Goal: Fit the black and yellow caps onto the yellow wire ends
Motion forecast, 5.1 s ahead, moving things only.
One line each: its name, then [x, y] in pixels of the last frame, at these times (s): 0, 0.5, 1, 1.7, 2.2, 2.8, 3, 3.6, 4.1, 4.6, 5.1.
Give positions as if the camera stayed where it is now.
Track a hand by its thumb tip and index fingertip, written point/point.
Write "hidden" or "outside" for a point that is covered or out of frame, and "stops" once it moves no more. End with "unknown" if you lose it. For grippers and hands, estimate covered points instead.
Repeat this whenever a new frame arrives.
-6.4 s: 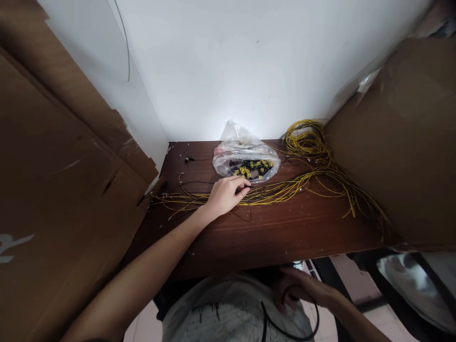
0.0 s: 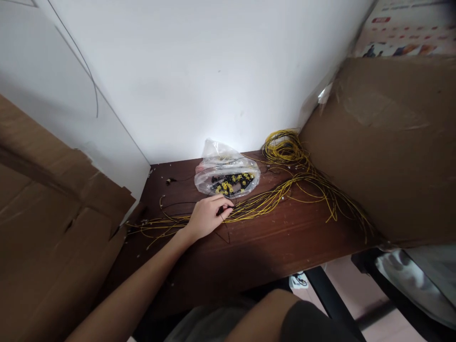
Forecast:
thin black wire with small cap: [231, 207] [231, 207] [218, 201] [228, 198] stops
left hand: [230, 209]/[233, 208] [231, 208]/[233, 207] [226, 202]/[228, 200] [225, 201]/[226, 196] stops

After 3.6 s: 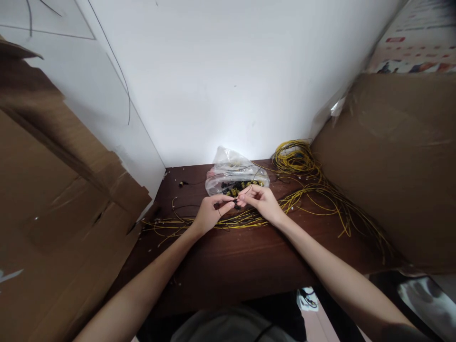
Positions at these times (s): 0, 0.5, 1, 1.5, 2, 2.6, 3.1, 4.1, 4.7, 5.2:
right hand: [240, 197]/[240, 197] [241, 197]/[242, 196] [240, 198]/[243, 198] [244, 194]/[245, 192] [246, 190]/[248, 190] [245, 191]/[247, 192] [241, 197]/[244, 197] [246, 190]/[248, 190] [244, 193]/[245, 193] [249, 188]/[250, 189]

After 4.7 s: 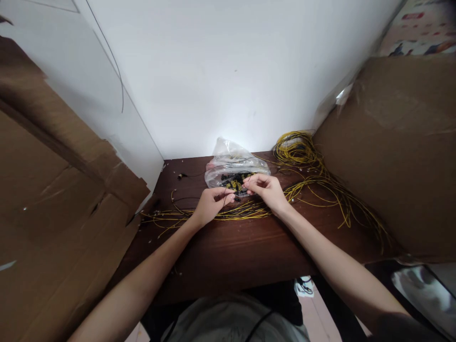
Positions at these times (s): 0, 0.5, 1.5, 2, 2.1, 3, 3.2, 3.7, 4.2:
left hand: [236, 197]/[236, 194] [236, 198]/[236, 195] [237, 200]/[238, 196] [234, 195]/[234, 191] [233, 194]/[233, 190] [222, 185]/[222, 177] [221, 185]/[217, 175] [219, 182]/[221, 183] [209, 177]/[210, 182]
right hand: [244, 184]/[245, 185] [249, 180]/[251, 181] [264, 169]/[268, 172] [272, 166]/[275, 168] [274, 164]/[276, 165] [300, 159]/[301, 158] [300, 158]/[299, 158] [276, 160]/[266, 167] [245, 188]/[246, 191]

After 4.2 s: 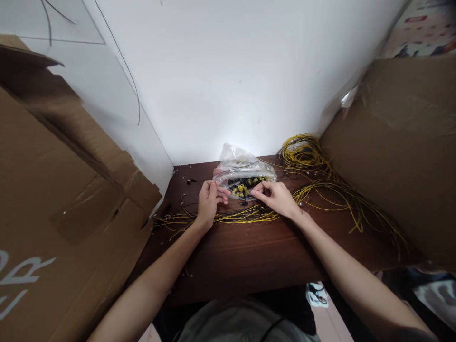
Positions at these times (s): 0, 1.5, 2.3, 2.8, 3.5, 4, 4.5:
left hand: [217, 182]/[218, 186] [194, 176]/[195, 179] [210, 183]/[208, 175] [213, 184]/[217, 178] [253, 207]/[252, 204] [245, 200]/[248, 198] [240, 197]/[242, 196]
right hand: [253, 192]/[253, 195] [282, 166]/[278, 171] [271, 174]/[270, 177] [269, 175]/[265, 179] [251, 191]/[248, 196] [247, 191]/[243, 190] [245, 200]/[246, 202]

